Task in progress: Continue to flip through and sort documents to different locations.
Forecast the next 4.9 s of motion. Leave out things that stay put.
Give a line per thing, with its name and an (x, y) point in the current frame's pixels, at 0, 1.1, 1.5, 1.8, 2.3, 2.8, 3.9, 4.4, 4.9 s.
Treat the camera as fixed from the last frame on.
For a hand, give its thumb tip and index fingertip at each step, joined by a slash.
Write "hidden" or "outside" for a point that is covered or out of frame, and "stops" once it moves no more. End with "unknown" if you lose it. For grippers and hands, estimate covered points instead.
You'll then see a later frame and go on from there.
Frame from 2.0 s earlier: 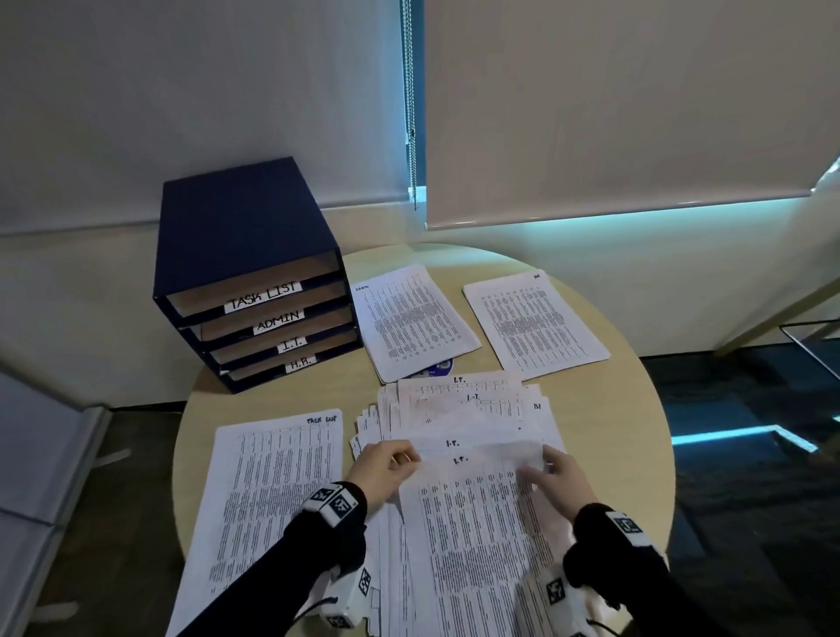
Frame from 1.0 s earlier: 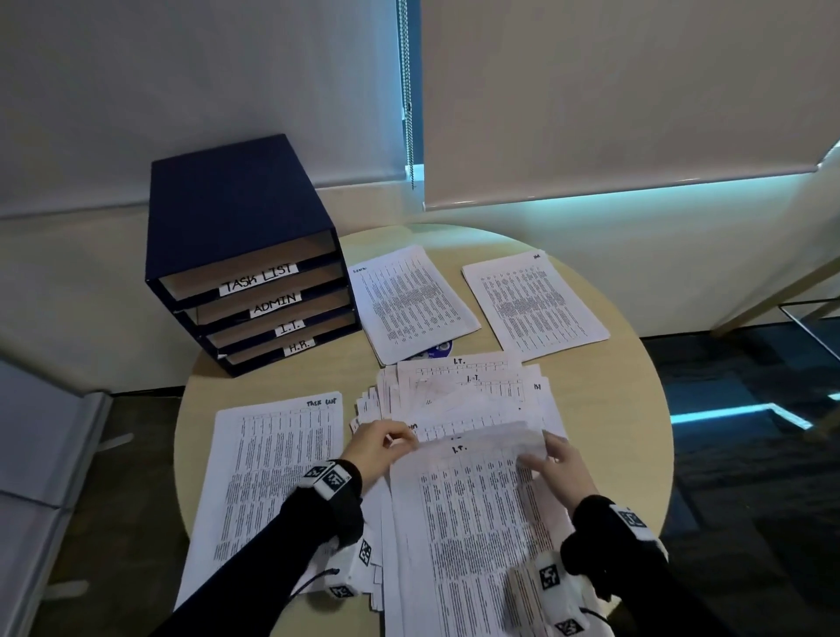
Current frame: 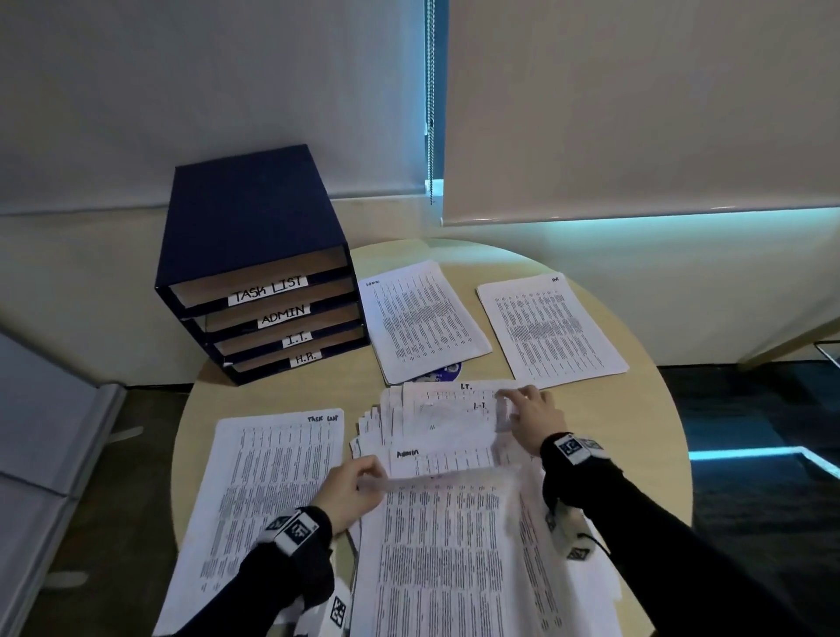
stack of printed sheets marked I.T.: (440, 571) (435, 557) (434, 555) (433, 555) (433, 556) (432, 554) outside (440, 571) (431, 552)
printed sheet marked I.T.: (457, 418) (439, 415) (438, 415) (437, 413) (436, 412) (435, 413) (426, 536) (437, 572) hidden
left hand: (377, 495)/(381, 491) (385, 491)/(381, 462) (385, 489)/(377, 456) (384, 487)/(372, 452) (385, 484)/(371, 450) (388, 479)/(375, 448) (379, 463)/(386, 473) (374, 453)/(378, 466) (380, 490)/(375, 463)
right hand: (512, 414)/(497, 391) (515, 464)/(493, 447) (514, 445)/(492, 434) (516, 451)/(490, 433) (503, 440)/(481, 432) (496, 416)/(485, 414) (475, 451)/(475, 448) (475, 475)/(477, 475) (468, 396)/(459, 380)

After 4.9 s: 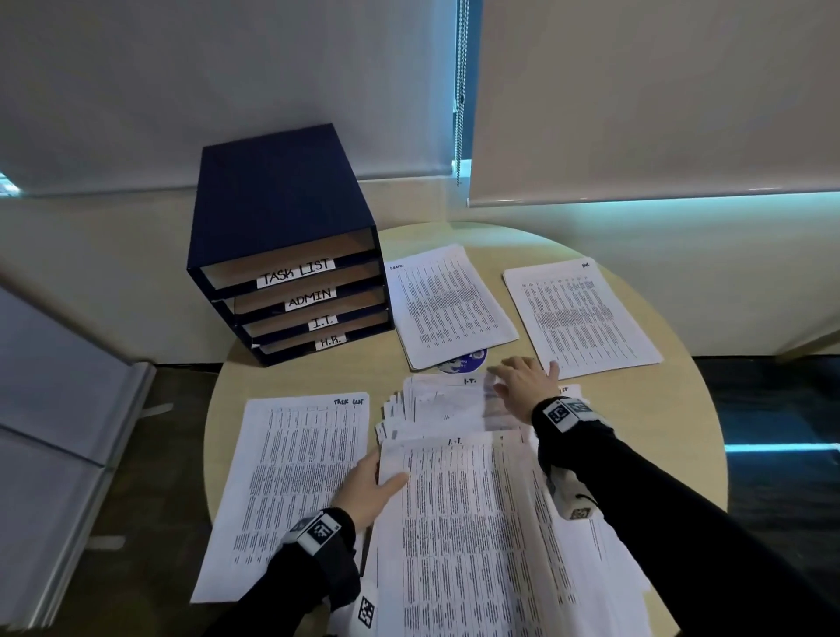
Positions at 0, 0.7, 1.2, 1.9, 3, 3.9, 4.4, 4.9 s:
stack of printed sheets marked I.T.: (457, 536) (456, 529) (456, 530) (454, 522) (459, 535) (472, 538) (471, 558) (455, 539)
printed sheet marked I.T.: (457, 386) (453, 388) (454, 390) (485, 395) (454, 557) hidden hidden hidden
left hand: (407, 474)/(401, 447) (404, 468)/(402, 445) (403, 468)/(400, 446) (393, 460)/(397, 447) (407, 436)/(406, 458) (411, 441)/(412, 439) (400, 428)/(402, 437) (414, 459)/(387, 408)
right hand: (496, 383)/(486, 367) (523, 412)/(508, 395) (506, 412)/(506, 406) (556, 346)/(550, 347) (518, 438)/(537, 411) (550, 470)/(544, 471) (569, 506)/(581, 521) (515, 485)/(535, 465)

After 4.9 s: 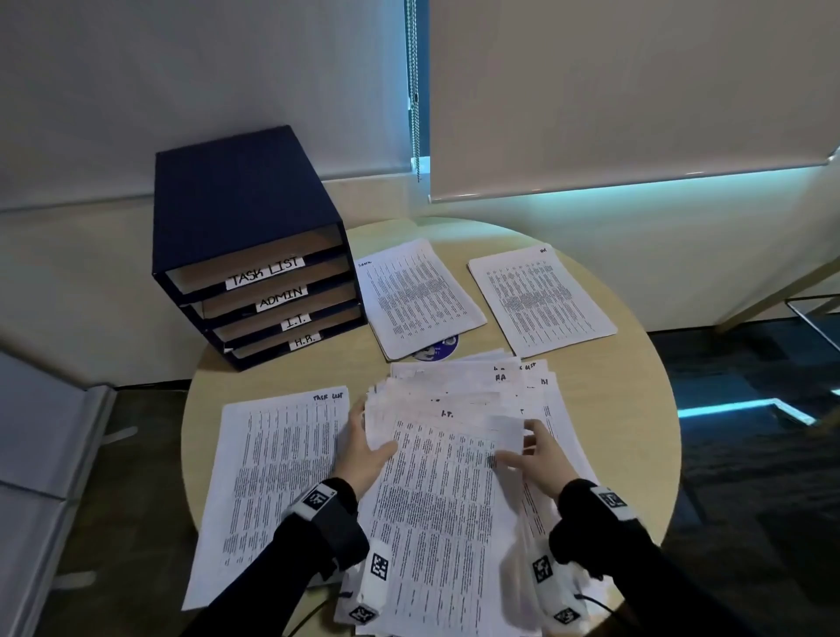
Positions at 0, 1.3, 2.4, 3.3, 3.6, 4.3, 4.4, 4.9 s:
stack of printed sheets marked I.T.: (442, 512) (482, 525) (477, 518) (469, 525) (490, 520) (477, 528) (473, 526) (466, 525)
printed sheet marked I.T.: (450, 363) (450, 363) (466, 355) (480, 334) (451, 229) (448, 404) stops
left hand: (397, 443)/(367, 398) (439, 363)/(435, 376) (431, 368)/(435, 374) (426, 319)/(451, 310) (358, 175)/(363, 182) (427, 395)/(424, 401) (425, 393)/(425, 394) (424, 419)/(426, 424)
right hand: (494, 455)/(511, 436) (536, 486)/(526, 468) (527, 482)/(520, 470) (516, 481)/(515, 476) (536, 474)/(532, 452) (519, 461)/(513, 446) (520, 457)/(512, 439) (504, 453)/(505, 437)

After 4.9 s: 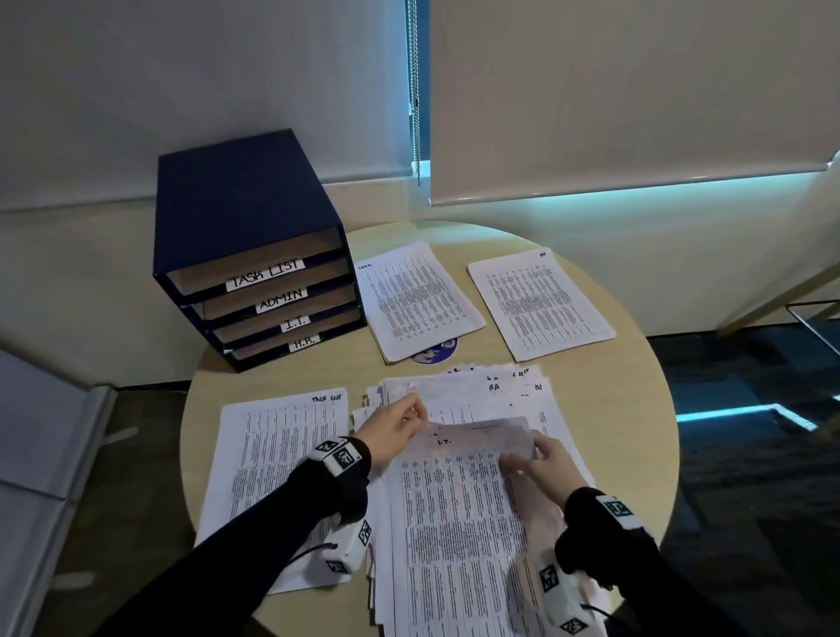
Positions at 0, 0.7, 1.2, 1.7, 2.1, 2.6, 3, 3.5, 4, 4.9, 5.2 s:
stack of printed sheets marked I.T.: (463, 528) (456, 534) (449, 541) (453, 536) (457, 537) (457, 548) (453, 563) (453, 549) (451, 557) (461, 558) (462, 515)
left hand: (422, 421)/(423, 426) (409, 411)/(396, 407) (412, 416)/(407, 424) (394, 416)/(399, 420) (409, 405)/(408, 407) (410, 395)/(413, 406) (381, 443)/(383, 428) (401, 420)/(400, 422) (384, 436)/(385, 424) (408, 450)/(399, 449) (407, 439)/(398, 413)
right hand: (502, 457)/(503, 440) (495, 454)/(513, 429) (488, 452)/(489, 443) (481, 447)/(485, 438) (486, 449)/(498, 432) (481, 450)/(489, 446) (488, 475)/(496, 473) (495, 455)/(495, 448) (487, 465)/(498, 462) (490, 463)/(504, 461) (510, 436)/(515, 433)

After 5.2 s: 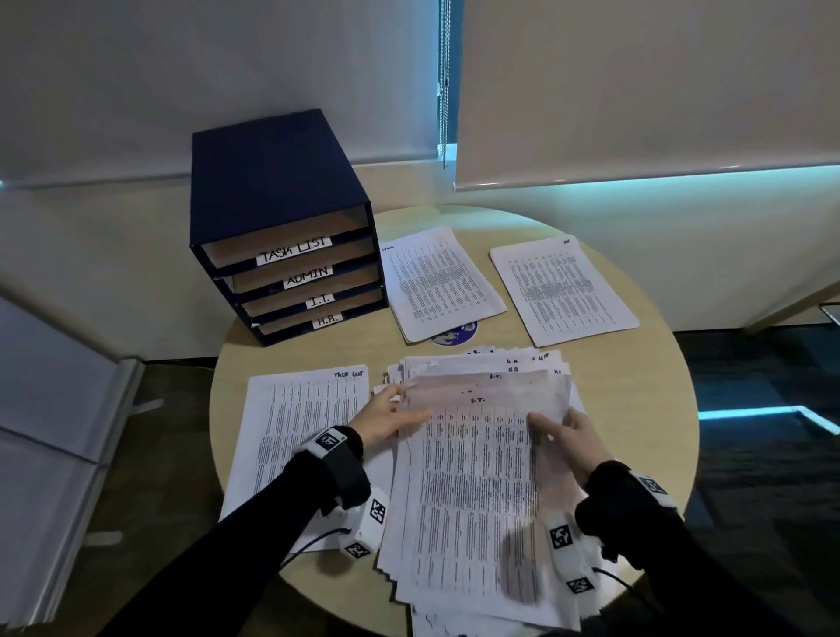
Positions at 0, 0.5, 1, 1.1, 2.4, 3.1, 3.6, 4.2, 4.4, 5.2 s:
stack of printed sheets marked I.T.: (479, 489) (488, 374) (471, 370) (470, 361) (469, 355) (474, 336) (667, 378) (635, 432) (635, 432) (649, 431)
printed sheets marked Admin: hidden hidden hidden hidden hidden hidden (495, 488) (495, 488) (495, 488) (476, 497)
left hand: (428, 414)/(420, 389) (437, 355)/(416, 328) (414, 327)/(405, 313) (405, 327)/(379, 307) (428, 291)/(394, 285) (401, 326)/(380, 307) (491, 462)/(467, 405) (476, 449)/(446, 389) (476, 447)/(447, 396) (468, 397)/(460, 394)
right hand: (530, 416)/(534, 413) (538, 365)/(544, 342) (531, 353)/(523, 336) (530, 349)/(531, 337) (541, 330)/(556, 279) (535, 348)/(542, 330) (726, 434)/(728, 418) (678, 440)/(708, 429) (666, 423)/(701, 400) (515, 411)/(521, 398)

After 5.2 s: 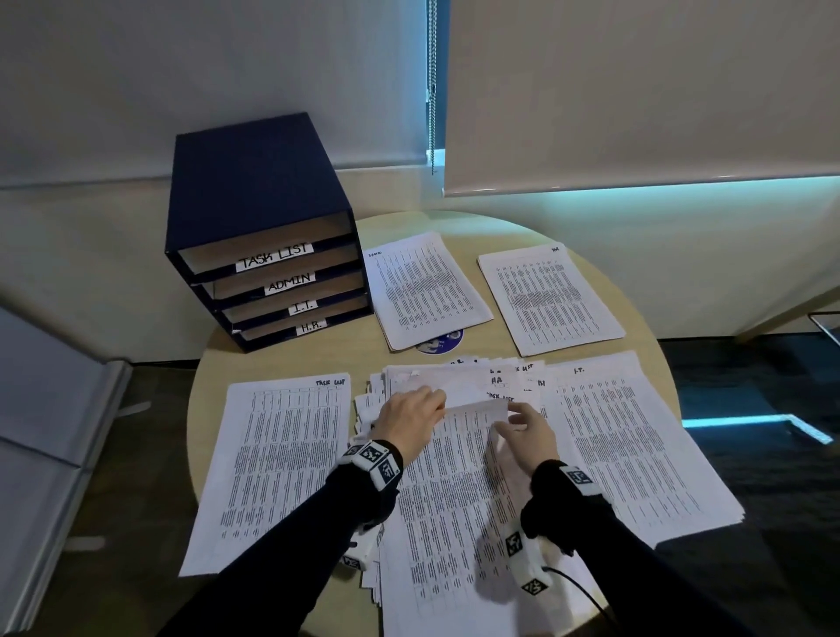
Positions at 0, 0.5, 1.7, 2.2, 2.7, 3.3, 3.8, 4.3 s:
printed sheets marked Admin: (453, 512) (468, 524) (458, 543) (460, 543) (463, 538) (463, 546) (483, 538) (484, 544)
left hand: (447, 408)/(440, 405) (394, 414)/(397, 412) (398, 420)/(397, 419) (367, 424)/(383, 427) (400, 435)/(396, 436) (407, 438)/(402, 451) (380, 437)/(360, 403) (413, 430)/(416, 420)
right hand: (497, 423)/(504, 409) (511, 440)/(511, 438) (505, 451)/(498, 457) (506, 470)/(504, 466) (503, 459)/(503, 454) (506, 472)/(514, 470) (528, 472)/(528, 439) (540, 469)/(537, 468)

